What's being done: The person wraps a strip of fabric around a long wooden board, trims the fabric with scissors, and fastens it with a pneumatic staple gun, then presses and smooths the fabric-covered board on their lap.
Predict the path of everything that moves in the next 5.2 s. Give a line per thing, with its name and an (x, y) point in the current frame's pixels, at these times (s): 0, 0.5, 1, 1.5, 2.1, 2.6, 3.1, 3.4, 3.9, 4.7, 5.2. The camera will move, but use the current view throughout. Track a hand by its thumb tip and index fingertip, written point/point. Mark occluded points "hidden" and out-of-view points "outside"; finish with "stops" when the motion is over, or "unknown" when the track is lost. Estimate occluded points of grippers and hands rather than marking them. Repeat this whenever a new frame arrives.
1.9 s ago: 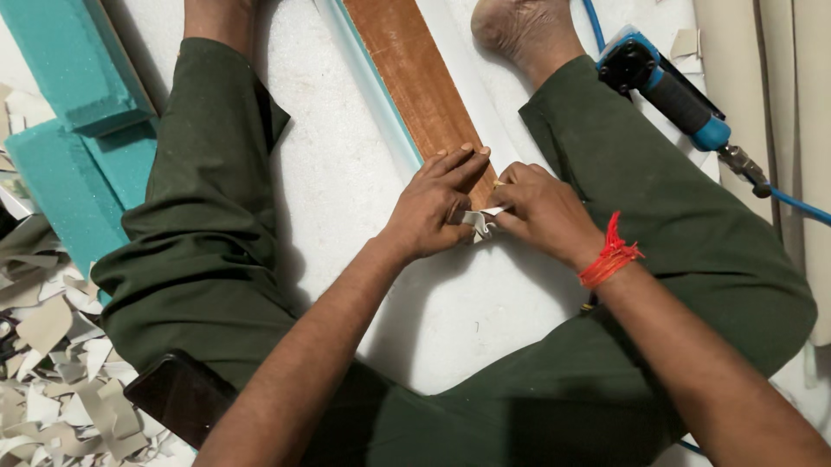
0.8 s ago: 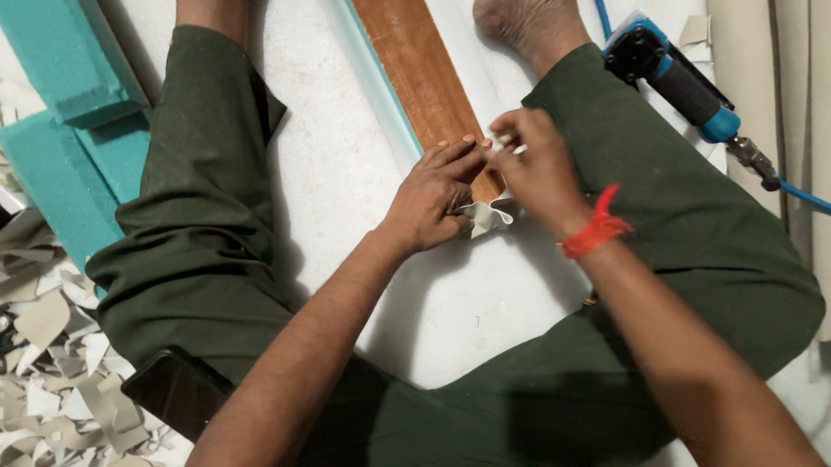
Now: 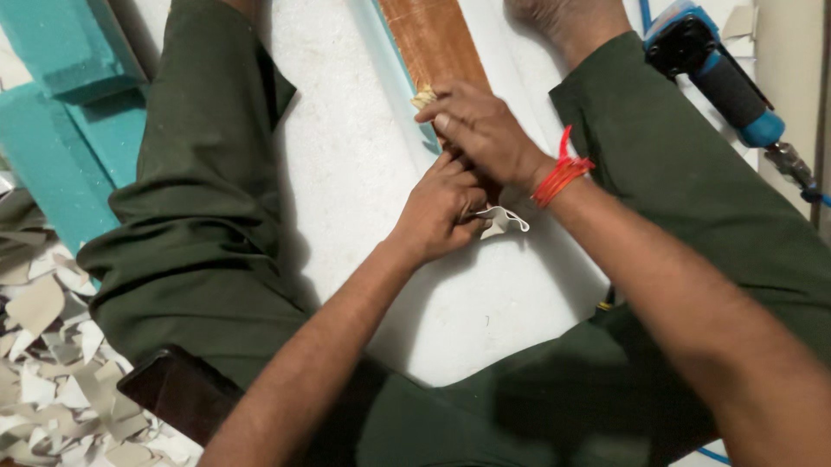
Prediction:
long wooden board with teal foam: (439, 58) (443, 70) (448, 74) (450, 81) (454, 75) (454, 69) (450, 60) (453, 87) stops
white and beige fabric strip: (504, 84) (509, 98) (513, 109) (515, 121) (515, 112) (513, 105) (515, 83) (522, 82) (525, 70) (424, 88) (432, 93)
blue pneumatic staple gun: (714, 75) (714, 75) (714, 75) (714, 75) (714, 75) (714, 75) (714, 75) (714, 75) (723, 53) (555, 270) (544, 246)
left hand: (483, 224)/(477, 211) (483, 228)/(483, 219) (470, 256)/(480, 236) (476, 275)/(483, 260) (463, 242)/(484, 227) (468, 220)/(475, 200) (475, 197)/(475, 187) (474, 187)/(480, 187) (478, 174)/(485, 173) (489, 172)/(495, 168) (497, 179)/(499, 176)
right hand: (442, 120)/(428, 122) (449, 154)/(430, 126) (424, 156)/(416, 127) (423, 143)/(413, 127) (440, 155)/(422, 126) (454, 140)/(431, 119) (455, 119)/(432, 97) (644, 119)/(703, 43) (730, 94)/(755, 23) (595, 299)/(610, 279) (607, 269)/(598, 243)

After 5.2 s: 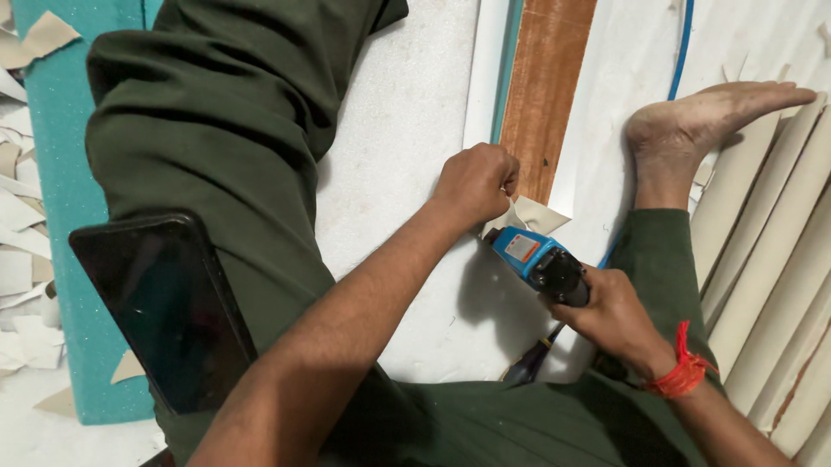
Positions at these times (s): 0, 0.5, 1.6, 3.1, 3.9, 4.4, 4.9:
long wooden board with teal foam: (543, 93) (543, 93) (543, 93) (502, 96) (608, 160) (515, 121) (570, 28)
white and beige fabric strip: (483, 91) (481, 87) (476, 43) (545, 109) (663, 87) (466, 86) outside
blue pneumatic staple gun: (545, 266) (545, 273) (549, 355) hidden (493, 357) stops
left hand: (497, 195)/(502, 193) (495, 191)/(503, 191) (492, 185)/(496, 183) outside outside outside (463, 106)/(427, 79)
right hand: (555, 307)/(554, 283) (558, 309)/(551, 277) (579, 387)/(551, 323) (733, 56)/(780, 83) (713, 232)/(740, 217) outside outside

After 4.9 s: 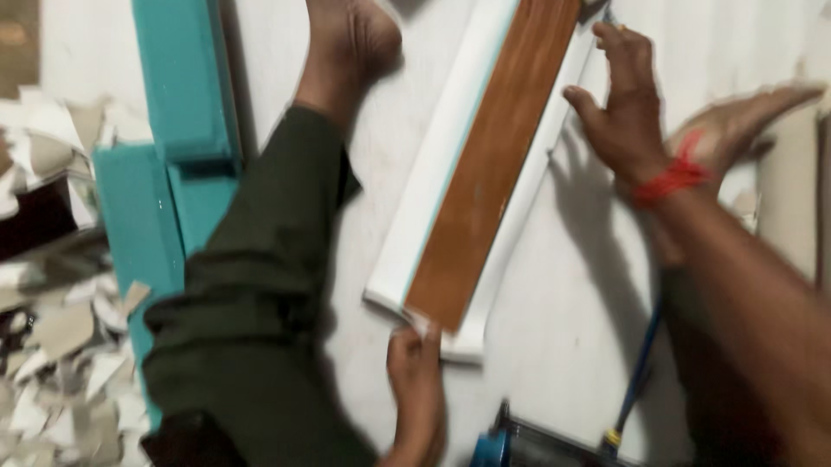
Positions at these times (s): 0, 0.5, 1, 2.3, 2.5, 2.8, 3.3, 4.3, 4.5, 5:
long wooden board with teal foam: (496, 162) (472, 215) stops
white and beige fabric strip: (435, 156) (395, 200) (396, 192) (431, 182) (438, 173) (435, 186) (431, 200) (428, 230) (425, 234) (423, 238)
large brass-handled scissors: hidden hidden hidden hidden hidden hidden (606, 366) (624, 385) (619, 394) (587, 404)
left hand: (429, 248)/(395, 235) (409, 323)/(403, 329) (404, 325)/(398, 323) (442, 320)/(449, 331) (458, 324)/(467, 339) (449, 322)/(455, 336) (451, 304)/(453, 317) (438, 334)/(444, 341) (441, 336)/(447, 344) (462, 358)/(464, 366)
right hand: (561, 88)/(593, 18) outside outside (629, 100)/(631, 109) (617, 108)/(617, 121) (609, 105)/(608, 123) (613, 422)/(625, 447) (656, 464)/(677, 450) (658, 459)/(693, 452) (615, 458)/(638, 455)

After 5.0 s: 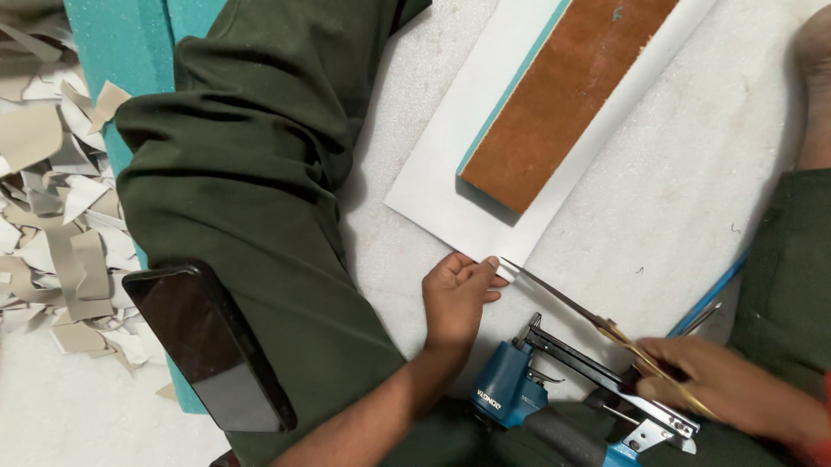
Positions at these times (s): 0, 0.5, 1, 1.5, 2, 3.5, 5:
white and beige fabric strip: (478, 110) (476, 115) (476, 115) (480, 111) (480, 111) (491, 85) (505, 69)
large brass-handled scissors: (610, 330) (579, 300) (581, 296) (581, 292) (559, 281) (500, 249) (718, 209)
narrow fabric offcut: hidden hidden hidden hidden hidden (442, 236) outside
left hand: (493, 260)/(494, 268) (493, 263)/(494, 268) (493, 263)/(493, 270) (480, 254)/(492, 272) (480, 255)/(491, 274) (483, 257)/(493, 276) (39, 331)/(42, 258)
right hand: (630, 384)/(650, 385) (598, 366)/(634, 357) (593, 349)/(631, 355) (590, 345)/(625, 349) (569, 336)/(610, 337) (512, 310)/(551, 302) (662, 246)/(688, 262)

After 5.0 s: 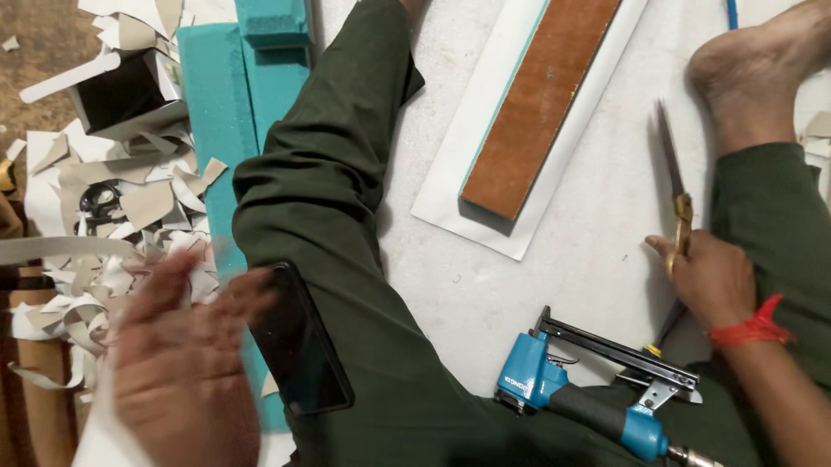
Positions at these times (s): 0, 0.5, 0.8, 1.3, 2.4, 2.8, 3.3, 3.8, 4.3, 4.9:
long wooden board with teal foam: (539, 106) (539, 106) (539, 106) (539, 106) (539, 106) (553, 122) (551, 125) (554, 125) (566, 130) (566, 130)
white and beige fabric strip: (478, 110) (482, 109) (478, 106) (489, 93) (497, 100) (480, 117) (474, 123) (474, 122) (472, 119) (481, 113)
left hand: (212, 290)/(207, 253) (444, 189)/(430, 170) (446, 199)/(422, 178) (456, 184)/(449, 180) (465, 195)/(461, 187) (470, 215)/(479, 166) (464, 205)/(478, 168) (466, 205)/(479, 170) (444, 206)/(427, 165) (446, 195)/(435, 187)
right hand: (647, 247)/(675, 260) (555, 256)/(564, 253) (518, 227)/(540, 235) (517, 220)/(545, 219) (516, 217)/(521, 214) (519, 228)/(526, 241) (520, 228)/(533, 255) (522, 229)/(527, 252) (522, 228)/(527, 250) (523, 228)/(524, 240)

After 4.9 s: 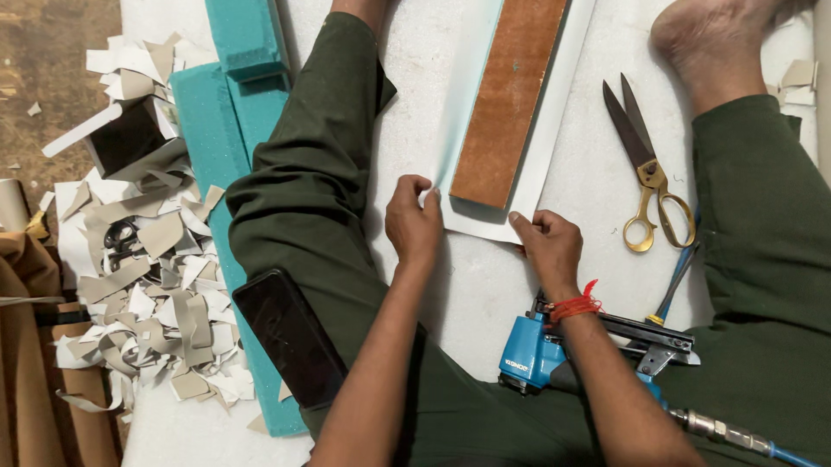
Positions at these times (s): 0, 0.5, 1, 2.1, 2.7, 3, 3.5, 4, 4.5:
long wooden board with teal foam: (508, 104) (508, 104) (508, 104) (508, 104) (508, 104) (508, 104) (508, 104) (535, 68) (540, 77)
white and beige fabric strip: (456, 110) (463, 113) (469, 104) (468, 119) (467, 122) (467, 124) (466, 124) (457, 133) (463, 149)
left hand: (435, 193)/(424, 186) (451, 193)/(447, 190) (458, 199)/(458, 189) (498, 210)/(498, 205) (492, 225)/(503, 207) (510, 257)/(521, 229) (508, 251)/(519, 236) (556, 112)/(548, 59) (556, 117)/(555, 64)
right hand: (513, 214)/(517, 227) (506, 214)/(513, 216) (501, 212)/(515, 220) (540, 212)/(522, 228) (533, 230)/(524, 248) (533, 231)/(523, 249) (529, 217)/(529, 245) (532, 220)/(534, 251) (537, 240)/(535, 269)

